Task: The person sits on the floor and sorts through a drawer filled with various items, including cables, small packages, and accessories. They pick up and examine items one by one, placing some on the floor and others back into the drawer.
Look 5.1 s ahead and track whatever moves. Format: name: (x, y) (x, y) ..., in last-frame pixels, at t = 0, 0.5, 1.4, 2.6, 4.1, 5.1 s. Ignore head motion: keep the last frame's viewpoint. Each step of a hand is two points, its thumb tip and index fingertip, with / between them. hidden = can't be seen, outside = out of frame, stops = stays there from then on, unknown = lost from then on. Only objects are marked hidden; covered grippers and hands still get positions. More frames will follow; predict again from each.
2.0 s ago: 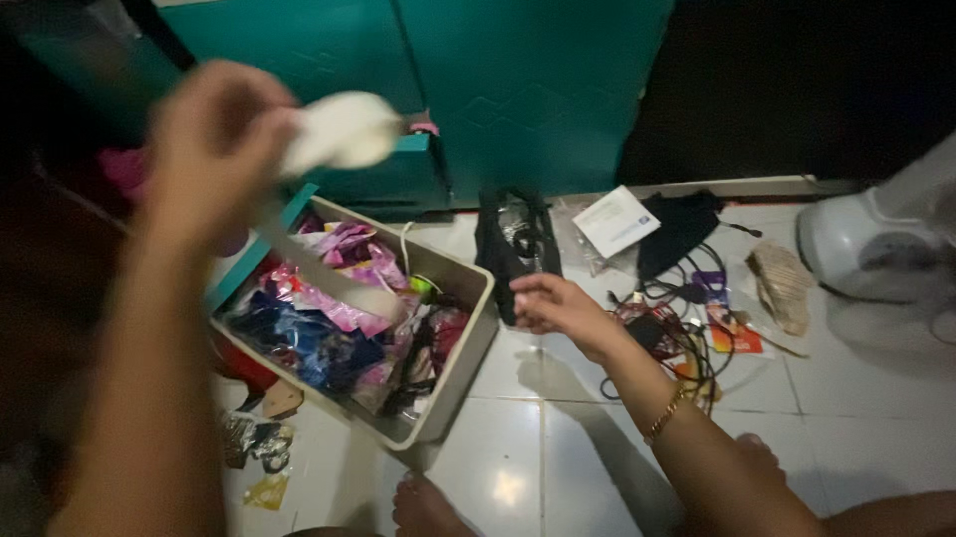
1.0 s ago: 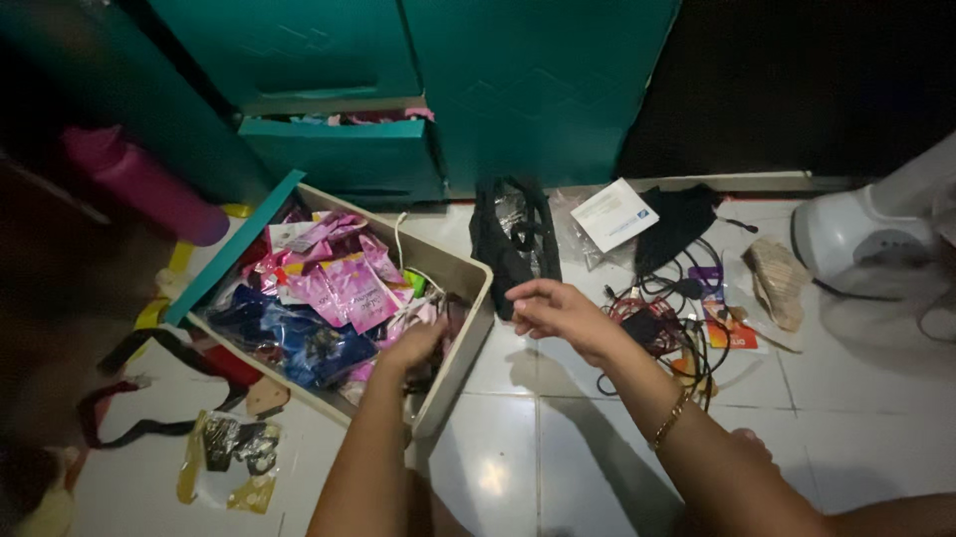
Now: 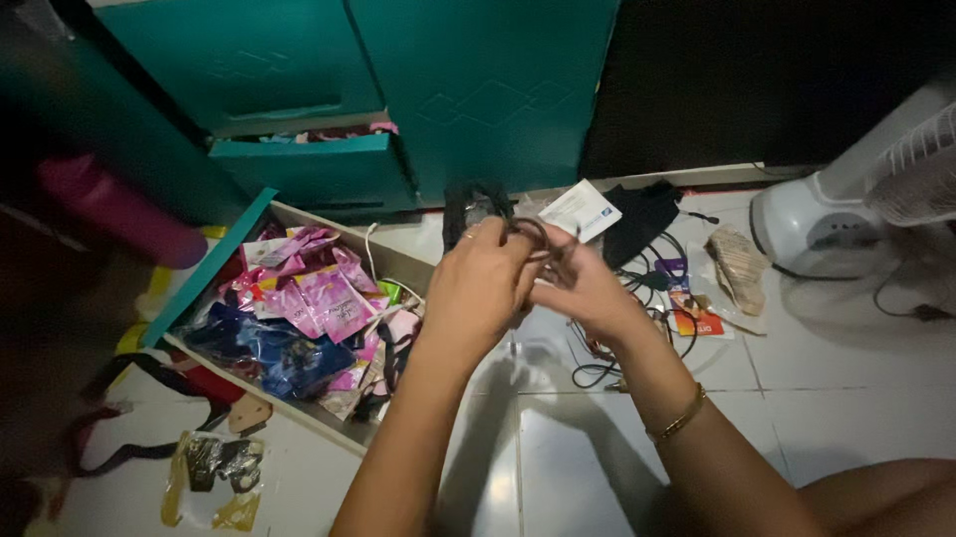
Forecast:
thin dark cable: (535, 246) (511, 217) (544, 281) (523, 275) (583, 282) (639, 333)
left hand: (533, 264)/(525, 249) (501, 229)/(496, 222) (534, 235)/(534, 205) (530, 210)/(559, 186) (558, 270)/(561, 311) (425, 341)/(419, 340)
right hand: (518, 288)/(517, 223) (699, 177)/(663, 151) (542, 306)/(525, 289) (544, 306)/(525, 285) (567, 288)/(564, 251) (640, 328)/(658, 326)

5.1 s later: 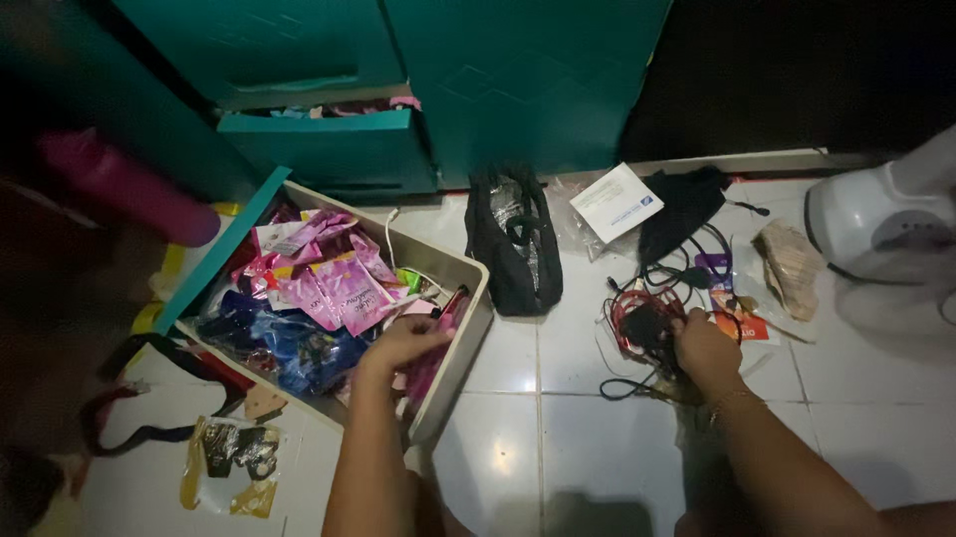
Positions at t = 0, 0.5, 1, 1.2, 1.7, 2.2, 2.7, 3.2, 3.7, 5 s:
white charging cable: (390, 236) (390, 236) (418, 222) (456, 212) (449, 271) (472, 241) (647, 173) (541, 302) (564, 248) (547, 237)
pink sachets: (332, 276) (332, 276) (332, 276) (332, 276) (332, 276) (332, 276) (277, 258) (319, 272) stops
blue plastic packets: (291, 346) (291, 346) (291, 346) (291, 346) (291, 346) (291, 346) (232, 336) (285, 351) stops
left hand: (446, 335)/(440, 332) (403, 254)/(368, 235) (429, 214)/(419, 233) (464, 201)/(451, 219) (552, 250)/(531, 219) (439, 338)/(436, 304) (348, 319)/(345, 287) (492, 218)/(491, 219) (517, 248)/(547, 266) (585, 264)/(608, 190)
right hand: (674, 322)/(693, 321) (663, 327)/(667, 262) (568, 293)/(574, 257) (536, 284)/(538, 238) (502, 241)/(470, 244) (479, 199)/(469, 205) (618, 166)/(599, 169) (731, 229)/(722, 212) (601, 256)/(587, 258) (588, 301)/(573, 276)

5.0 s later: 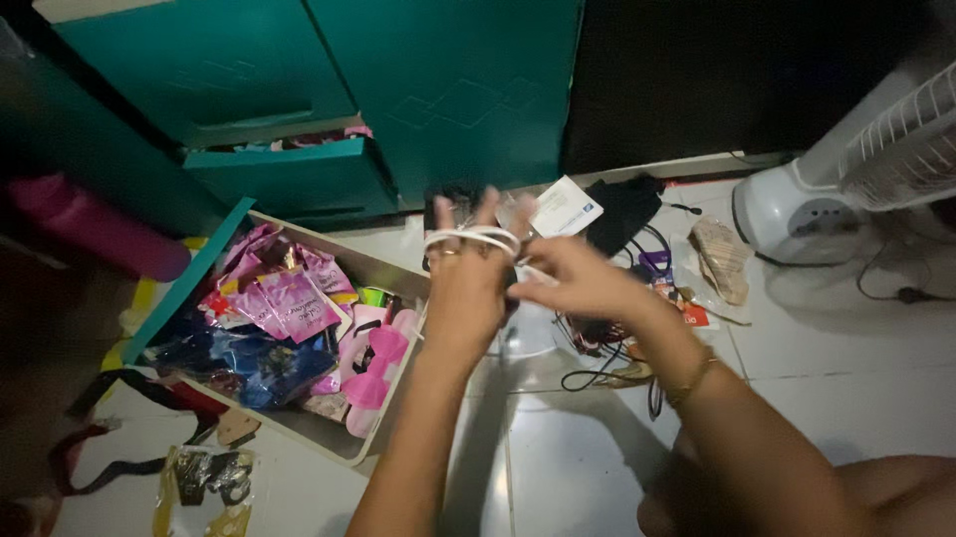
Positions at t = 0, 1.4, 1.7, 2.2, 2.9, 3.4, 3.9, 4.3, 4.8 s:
white charging cable: (475, 239) (542, 255) (505, 236) (547, 291) (590, 314) stops
pink pouch with bow: (370, 361) (370, 361) (370, 361) (370, 361) (395, 351) (303, 299) (139, 339) (71, 336) (261, 328)
left hand: (506, 258)/(511, 192) (556, 279)/(568, 260) (536, 245)/(531, 203) (525, 254)/(523, 261) (403, 355)/(386, 340) (279, 293)/(277, 291) (84, 342)/(49, 335) (11, 350)/outside (305, 287)/(296, 284)
right hand: (519, 293)/(508, 273) (571, 246)/(568, 245) (535, 286)/(535, 278) (553, 275)/(555, 269) (475, 310)/(474, 281) (366, 289)/(349, 252) (400, 313)/(406, 306) (388, 345)/(396, 327) (379, 289)/(379, 290)

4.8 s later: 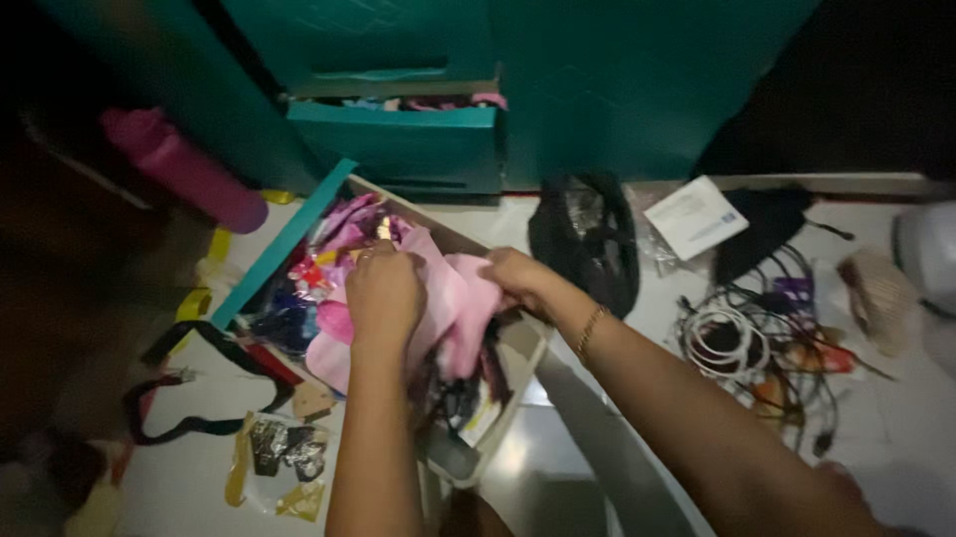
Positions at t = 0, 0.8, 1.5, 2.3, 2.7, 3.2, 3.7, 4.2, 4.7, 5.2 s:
pink pouch with bow: (381, 313) (342, 317) (272, 426) (351, 481) stops
thin black strap: (391, 368) (391, 368) (391, 368) (398, 259) (247, 470) stops
small red packet: hidden hidden hidden (466, 326) (475, 322) (485, 317) (486, 340) (500, 349) (483, 344) (484, 353)
beige clear packet: (431, 395) (431, 395) (431, 395) (431, 395) hidden hidden hidden hidden (388, 365) (233, 355)
pink sachets: (358, 231) (358, 231) (358, 231) (358, 231) (358, 231) (358, 231) (362, 258) (364, 271) stops
blue plastic packets: (287, 316) (287, 316) (287, 316) (287, 316) (287, 316) (287, 316) (289, 323) (338, 337) stops
left hand: (423, 271)/(411, 264) (298, 283)/(287, 276) (268, 397)/(261, 404) (351, 267)/(236, 258) (490, 304)/(476, 297) (440, 352)/(427, 315) (369, 333)/(362, 313) (491, 362)/(479, 306) (398, 336)/(397, 333) (279, 360)/(265, 360)
right hand: (477, 276)/(475, 277) (499, 321)/(493, 298) (489, 323)/(488, 317) (439, 276)/(428, 264) (486, 304)/(487, 276) (531, 336)/(522, 315) (511, 346)/(507, 326) (505, 387)/(492, 351) stops

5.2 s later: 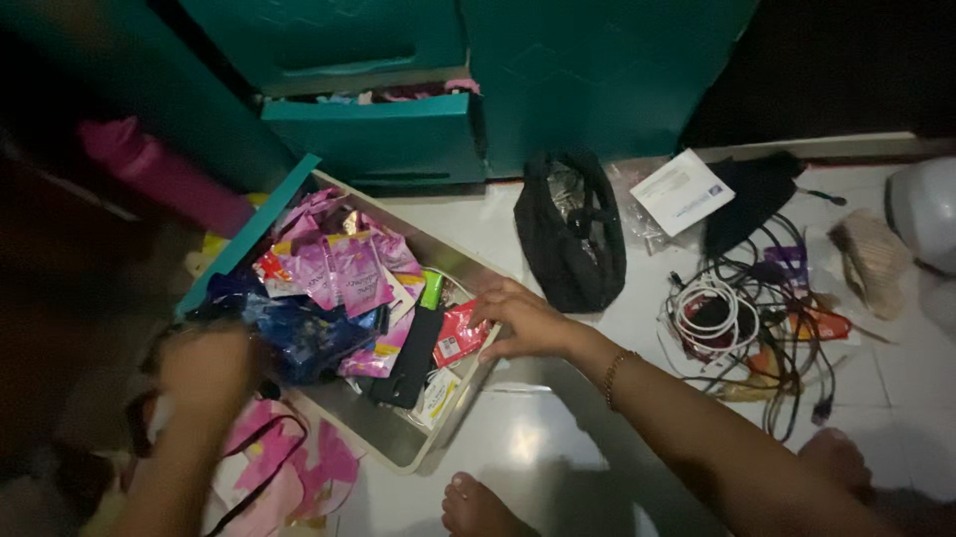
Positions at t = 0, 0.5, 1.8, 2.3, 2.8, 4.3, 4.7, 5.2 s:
small red packet: (462, 331) (475, 316) hidden hidden (459, 337) stops
thick black cable: hidden hidden hidden hidden (400, 325) (582, 237) (577, 368) (639, 296)
brown phone case: hidden hidden (385, 340) (403, 365) (375, 316) hidden (456, 393) (456, 393)
blue plastic packets: (291, 328) (291, 328) (263, 310) (274, 323) (293, 328) stops
left hand: (259, 349)/(245, 350) (462, 343)/(467, 311) (360, 387)/(366, 360) (357, 390)/(357, 367) (412, 348)/(407, 316) (620, 305)/(655, 234) (497, 231)/(465, 140) (666, 265)/(661, 199)
right hand: (484, 360)/(475, 323) (487, 364)/(488, 338) (447, 356)/(450, 351) (453, 353)/(454, 348) (419, 341)/(416, 327) (716, 228)/(703, 239) (639, 374)/(638, 373) (651, 287)/(637, 301)

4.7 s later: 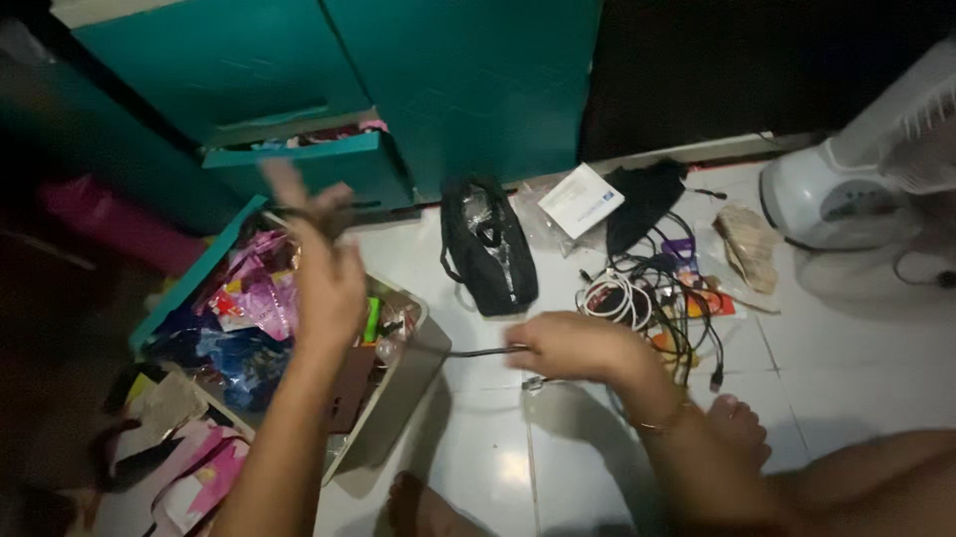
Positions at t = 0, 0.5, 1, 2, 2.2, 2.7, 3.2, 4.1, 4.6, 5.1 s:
thick black cable: (448, 352) (494, 286) (539, 285) (589, 321) (586, 308) (577, 305) (620, 308) (584, 310) stops
pink sachets: (266, 286) (266, 286) (266, 286) (266, 286) (266, 286) (266, 286) (266, 286) (266, 286) (285, 282) (288, 279)
blue plastic packets: (236, 361) (236, 361) (236, 361) (236, 361) (236, 361) (236, 361) (236, 361) (198, 356) (202, 355) (226, 328)
left hand: (354, 243)/(305, 175) (474, 254)/(483, 204) (518, 289)/(521, 300) (547, 287)/(551, 321) (550, 308)/(549, 295) (481, 268)/(471, 252) (363, 321)/(356, 324) (298, 368)/(255, 343) (307, 312)/(224, 297) (305, 310)/(240, 288)
right hand: (515, 355)/(522, 355) (523, 280)/(517, 294) (543, 295)/(542, 285) (561, 277)/(549, 242) (581, 255)/(537, 248) (585, 293)/(586, 293) (633, 310)/(670, 277) (573, 280)/(604, 242) (402, 339)/(400, 302) (394, 424)/(411, 398)

